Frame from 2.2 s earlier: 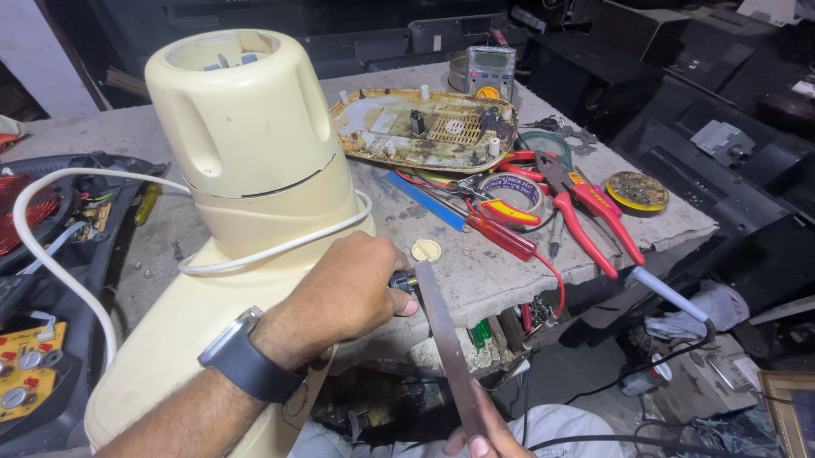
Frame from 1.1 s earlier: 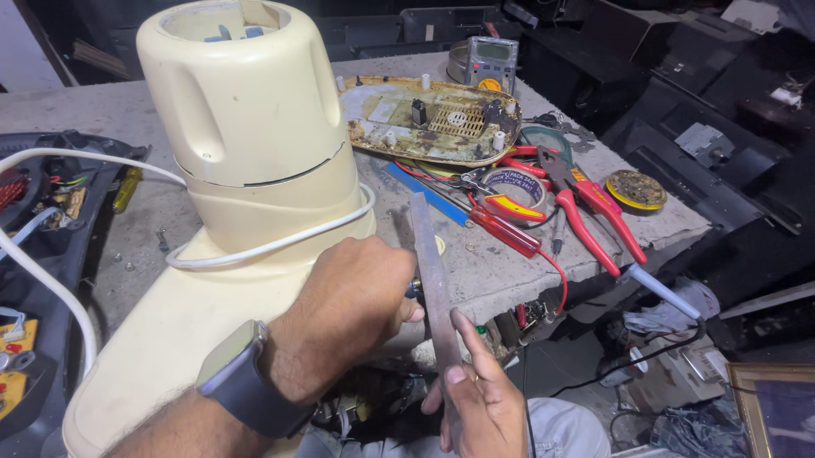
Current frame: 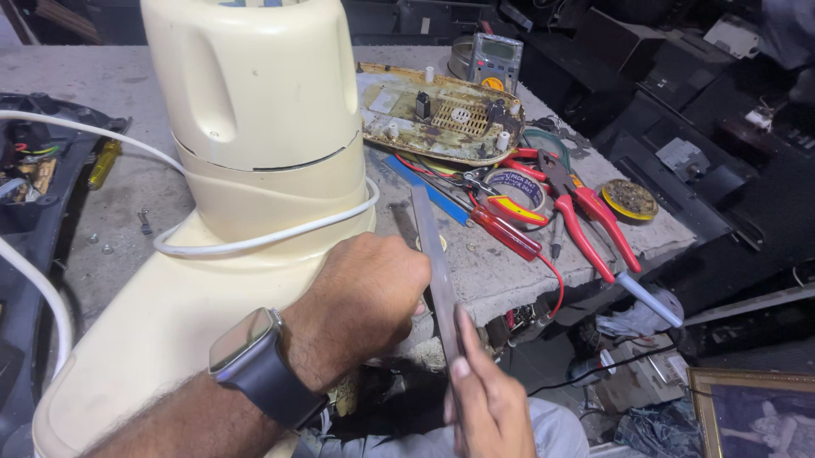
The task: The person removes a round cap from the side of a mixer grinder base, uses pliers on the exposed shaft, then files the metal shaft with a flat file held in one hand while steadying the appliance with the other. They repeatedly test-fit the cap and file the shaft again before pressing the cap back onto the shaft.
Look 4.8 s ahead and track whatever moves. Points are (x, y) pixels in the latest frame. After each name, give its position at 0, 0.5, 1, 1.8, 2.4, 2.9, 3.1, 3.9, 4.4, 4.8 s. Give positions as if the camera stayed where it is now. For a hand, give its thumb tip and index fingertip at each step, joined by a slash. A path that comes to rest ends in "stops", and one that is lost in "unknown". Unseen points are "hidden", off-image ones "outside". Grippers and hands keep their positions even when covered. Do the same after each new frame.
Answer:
flat metal file: (441, 285) (448, 307) (486, 293) (431, 263) (474, 253) (471, 289) (480, 277) (427, 309) (428, 271) (425, 272)
left hand: (418, 306)/(406, 293) (412, 310)/(408, 296) (416, 305)/(396, 285) (406, 309)/(400, 299) (411, 300)/(391, 290) (411, 310)/(383, 286) (410, 308)/(385, 284) (412, 307)/(388, 282) stops
right hand: (455, 355)/(457, 304) (451, 364)/(455, 306) (490, 394)/(507, 339) (456, 369)/(459, 319) (486, 337)/(496, 280) (480, 386)/(499, 315) (485, 384)/(523, 319) (454, 414)/(460, 357) (456, 385)/(460, 329) (453, 382)/(455, 325)

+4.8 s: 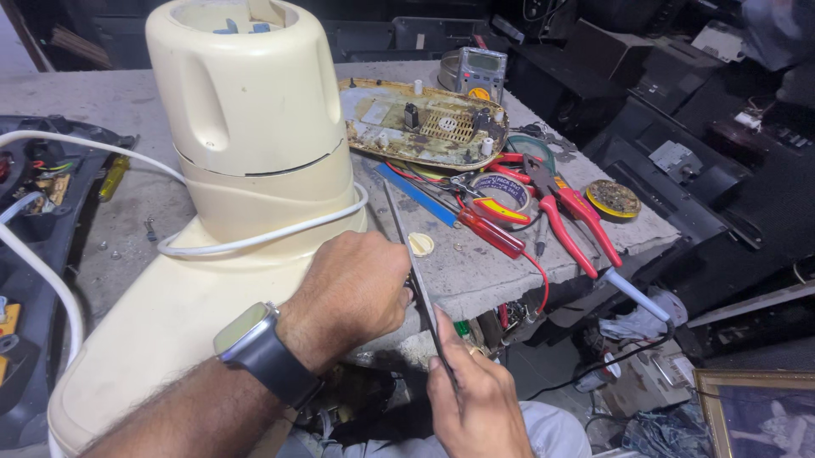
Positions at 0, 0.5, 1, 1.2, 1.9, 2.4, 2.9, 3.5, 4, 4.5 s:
flat metal file: (416, 272) (433, 312) (448, 310) (479, 280) (422, 285) (433, 306) (433, 307) (431, 287) (428, 294) (418, 260)
right hand: (445, 378)/(446, 323) (456, 381)/(452, 325) (472, 394)/(478, 344) (482, 390)/(498, 335) (454, 393)/(453, 352) (451, 389)/(452, 344) (447, 379)/(445, 331) (440, 369)/(442, 323) (436, 370)/(435, 328) (431, 360)/(434, 313)

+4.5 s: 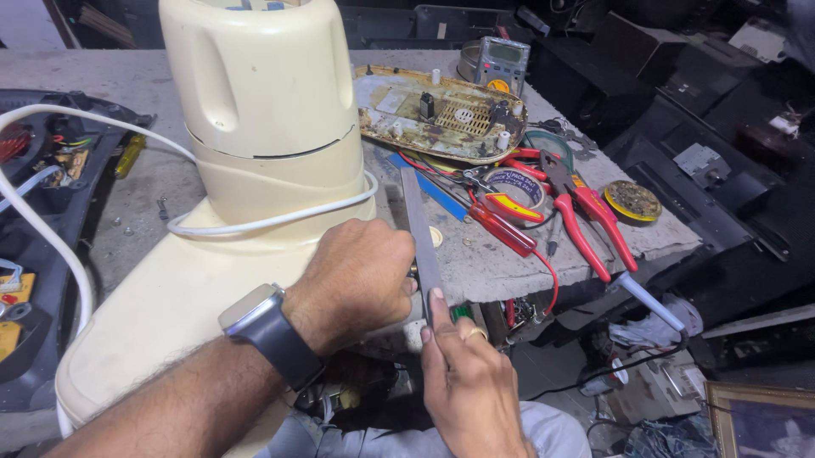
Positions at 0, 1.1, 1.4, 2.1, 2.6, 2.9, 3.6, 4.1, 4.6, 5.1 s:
flat metal file: (425, 253) (418, 235) (430, 273) (421, 244) (438, 230) (480, 264) (456, 293) (447, 331) (436, 284) (451, 325)
left hand: (403, 289)/(389, 275) (406, 289)/(385, 275) (408, 285)/(387, 269) (406, 287)/(383, 271) (408, 294)/(389, 271) (410, 291)/(391, 268) (409, 287)/(384, 248) (409, 297)/(390, 252) (409, 298)/(407, 247) (409, 301)/(405, 247)
right hand: (434, 354)/(439, 308) (439, 310)/(443, 275) (450, 354)/(449, 317) (440, 333)/(442, 294) (458, 310)/(466, 275) (490, 356)/(508, 314) (471, 382)/(487, 338) (487, 425)/(495, 385) (458, 367)/(466, 327) (476, 411)/(486, 368)

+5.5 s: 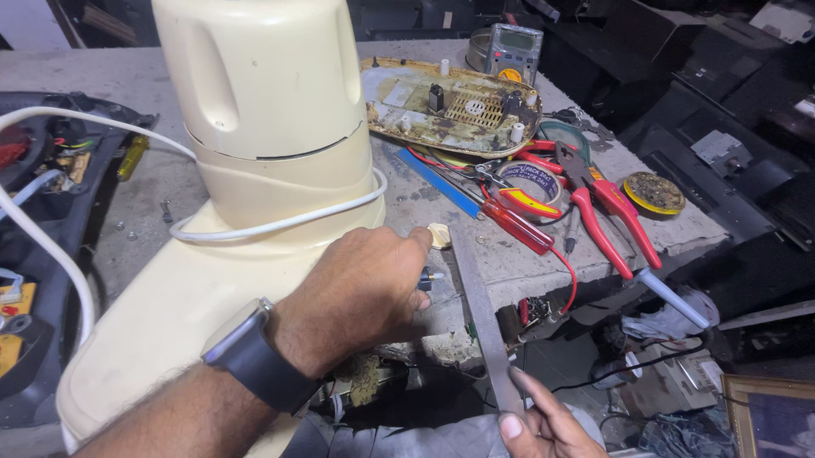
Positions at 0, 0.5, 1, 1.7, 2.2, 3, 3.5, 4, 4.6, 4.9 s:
flat metal file: (484, 318) (443, 271) (464, 315) (465, 313) (471, 295) (468, 264) (469, 269) (470, 281) (457, 284) (460, 302)
left hand: (419, 303)/(408, 262) (423, 306)/(403, 283) (427, 305)/(411, 279) (423, 307)/(410, 273) (423, 306)/(410, 273) (417, 291)/(406, 270) (428, 296)/(409, 254) (413, 286)/(400, 245) (393, 280)/(393, 278) (395, 282)/(399, 280)
right hand: (505, 417)/(517, 374) (465, 357)/(474, 317) (492, 402)/(500, 361) (504, 390)/(503, 352) (511, 367)/(505, 329) (479, 359)/(497, 317) (477, 365)/(499, 321) (470, 378)/(499, 332) (471, 381)/(491, 333) (476, 387)/(491, 341)

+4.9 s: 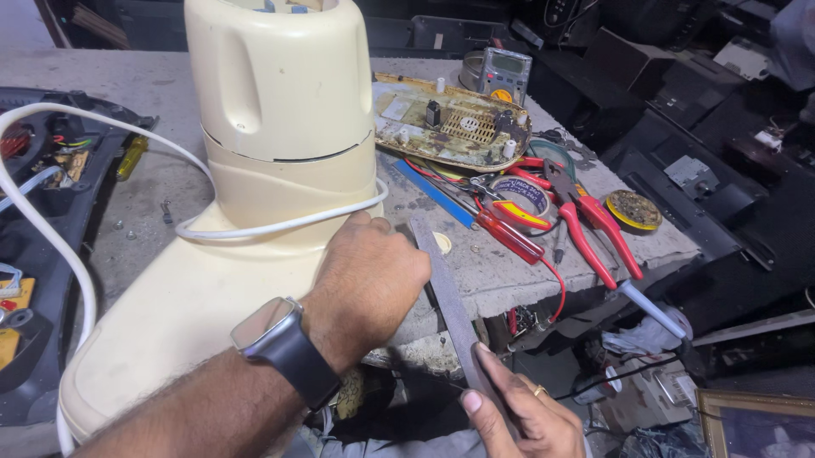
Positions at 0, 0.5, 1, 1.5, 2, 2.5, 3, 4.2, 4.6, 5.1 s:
flat metal file: (453, 309) (448, 301) (442, 271) (452, 293) (428, 254) (483, 294) (452, 326) (456, 237) (452, 210) (442, 202)
left hand: (393, 288)/(396, 286) (401, 278)/(405, 278) (404, 278)/(404, 274) (394, 277)/(401, 270) (395, 292)/(397, 286) (416, 305)/(403, 247) (422, 312)/(396, 290) (421, 303)/(395, 284) (417, 303)/(409, 266) (407, 316)/(407, 270)
right hand: (468, 393)/(483, 348) (459, 370)/(475, 325) (450, 350)/(465, 309) (478, 378)/(489, 333) (451, 327)/(460, 288) (509, 390)/(523, 342) (474, 414)/(486, 370) (469, 316)/(484, 276) (489, 253)/(488, 222) (430, 243)/(439, 235)

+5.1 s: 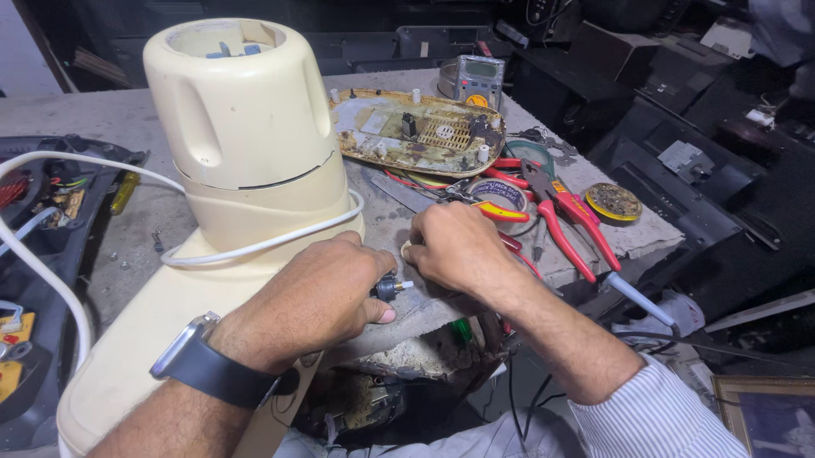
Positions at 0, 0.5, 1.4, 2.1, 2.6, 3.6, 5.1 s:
round cream knob cap: (407, 249) (422, 248) (431, 273) (432, 281) stops
left hand: (388, 323)/(387, 278) (394, 315)/(383, 278) (403, 313)/(394, 287) (411, 286)/(410, 284) (413, 298)/(430, 294) (404, 311)/(399, 291) (409, 299)/(405, 235)
right hand: (412, 251)/(421, 241) (434, 251)/(442, 258) (451, 268)/(442, 270) (448, 273)/(446, 276) (446, 274)/(444, 282) (451, 267)/(449, 274) (446, 275)/(443, 268)

